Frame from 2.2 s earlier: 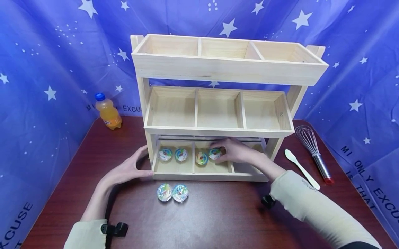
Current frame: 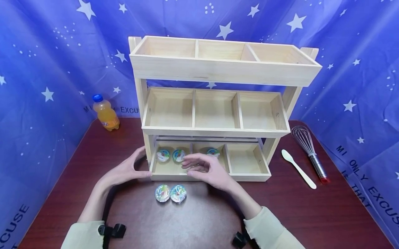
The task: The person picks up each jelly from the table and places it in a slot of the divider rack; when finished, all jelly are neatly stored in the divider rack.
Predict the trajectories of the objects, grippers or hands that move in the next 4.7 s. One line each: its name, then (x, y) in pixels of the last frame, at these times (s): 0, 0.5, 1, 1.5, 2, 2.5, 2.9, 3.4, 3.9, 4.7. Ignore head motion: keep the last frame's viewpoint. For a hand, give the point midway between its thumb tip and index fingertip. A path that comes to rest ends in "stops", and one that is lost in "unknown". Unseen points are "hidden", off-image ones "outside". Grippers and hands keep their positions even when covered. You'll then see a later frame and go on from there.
small jelly cup with colorful lid: (178, 194) (178, 194) (178, 194) (178, 194) (178, 194) (187, 192) (198, 186) (211, 176) (224, 165) (237, 151)
right hand: (188, 167) (177, 189) (176, 197) (177, 197) (178, 197) (186, 194) (198, 189) (210, 179) (225, 166) (237, 152)

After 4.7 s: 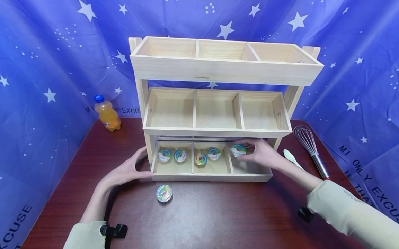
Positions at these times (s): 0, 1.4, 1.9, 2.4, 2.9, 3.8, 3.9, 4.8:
right hand: (239, 152) (236, 156) (240, 149) (230, 144) (205, 145) (173, 164) (171, 168) (161, 195)

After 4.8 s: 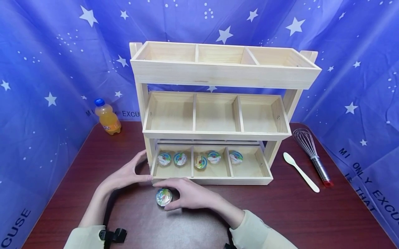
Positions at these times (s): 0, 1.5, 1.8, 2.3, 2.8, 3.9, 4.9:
small yellow jelly cup with colorful lid: (164, 197) (165, 198) (164, 198) (171, 197) (187, 188) (234, 166) (252, 160)
right hand: (161, 198) (163, 199) (162, 199) (167, 199) (185, 191) (233, 168) (251, 162)

